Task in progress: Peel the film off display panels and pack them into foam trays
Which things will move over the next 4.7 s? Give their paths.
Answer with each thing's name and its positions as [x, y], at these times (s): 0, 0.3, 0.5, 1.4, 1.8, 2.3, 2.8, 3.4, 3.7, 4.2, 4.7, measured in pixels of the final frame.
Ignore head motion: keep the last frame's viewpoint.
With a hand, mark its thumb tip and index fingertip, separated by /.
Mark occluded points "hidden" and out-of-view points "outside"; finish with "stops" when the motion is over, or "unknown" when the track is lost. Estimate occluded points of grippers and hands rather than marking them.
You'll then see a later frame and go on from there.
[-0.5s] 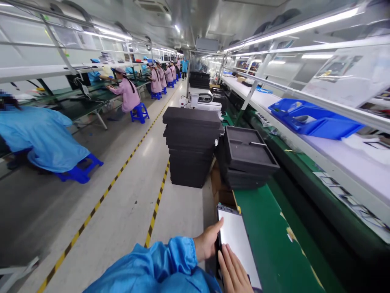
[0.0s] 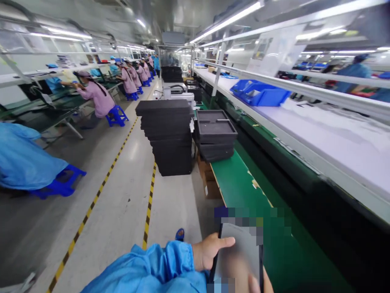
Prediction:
display panel with black front and silver back: [239, 259] outside outside hidden hidden hidden hidden hidden hidden hidden hidden
left hand: [232, 242]/[238, 243] outside outside unknown

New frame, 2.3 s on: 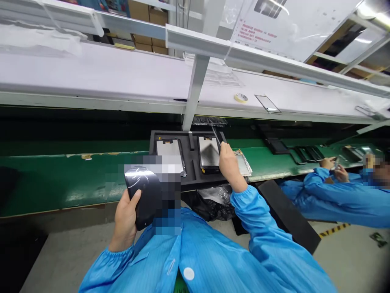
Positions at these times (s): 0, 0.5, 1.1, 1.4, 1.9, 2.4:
display panel with black front and silver back: [152, 195] [135, 190] [144, 159] [169, 155] [172, 145] [171, 154]
display panel with black front and silver back: [218, 142] [209, 153] stops
left hand: [142, 188]/[139, 180] [125, 184]/[128, 178] [139, 175]/[149, 161] [153, 176]/[163, 162] [151, 173]/[156, 167] [170, 168]/[166, 159]
right hand: [224, 155]/[222, 143] [203, 154]/[206, 148] [135, 202]/[147, 167] [183, 164]/[180, 154] [177, 158]/[176, 146] [180, 160]/[183, 153]

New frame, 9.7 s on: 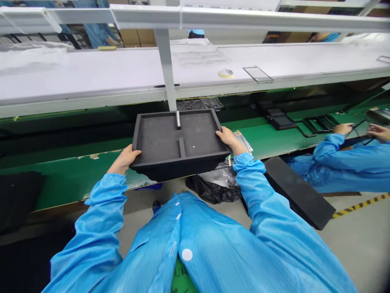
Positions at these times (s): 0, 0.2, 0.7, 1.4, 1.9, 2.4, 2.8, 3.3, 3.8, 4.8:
clear touch glass with dark border: [243, 142] [243, 142] [243, 142] [243, 142] [243, 142] [245, 143] [250, 144] [254, 157] [244, 153] [259, 152]
left hand: [142, 151]/[141, 147] [143, 152]/[141, 148] [133, 148]/[138, 150] [154, 192]/[156, 192] [203, 194]/[196, 192] [240, 186]/[234, 187] [238, 179]/[236, 180] [247, 157]/[241, 151] unknown
right hand: [216, 131]/[216, 129] [217, 132]/[215, 130] [231, 142]/[219, 141] [236, 164]/[235, 159] [242, 155]/[238, 151] [244, 157]/[237, 153] [244, 154]/[243, 155] [246, 167]/[242, 166] [248, 163]/[249, 160] [274, 160]/[271, 162]

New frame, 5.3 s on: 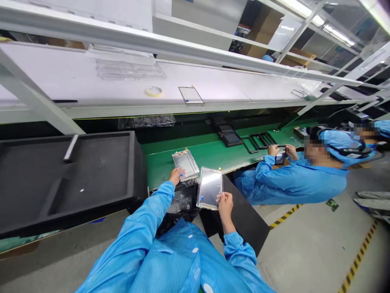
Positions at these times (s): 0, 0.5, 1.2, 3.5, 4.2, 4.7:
clear touch glass with dark border: [210, 188] [194, 180] [175, 205] [155, 235] [203, 102] [191, 91]
clear protective film: hidden [194, 180] [175, 206] [167, 203] hidden hidden
left hand: [181, 165]/[183, 166] [184, 177]/[187, 176] unknown
right hand: [223, 194]/[222, 195] [206, 183]/[205, 184] [172, 212]/[174, 214] [177, 198]/[180, 196] [208, 102]/[210, 100] [191, 88]/[192, 87]

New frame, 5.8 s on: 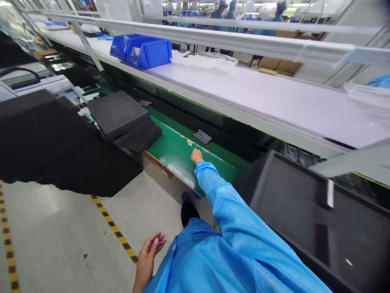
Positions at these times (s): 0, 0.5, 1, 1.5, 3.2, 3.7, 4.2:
display panel with black front and silver back: [202, 137] [207, 137] [180, 132] [120, 120] [109, 112] [134, 133] [156, 188]
display panel with black front and silver back: [145, 103] [145, 103] [145, 103] [145, 103] [160, 102] [156, 127] [170, 182]
right hand: [194, 156]/[195, 152] [204, 143]/[204, 139] unknown

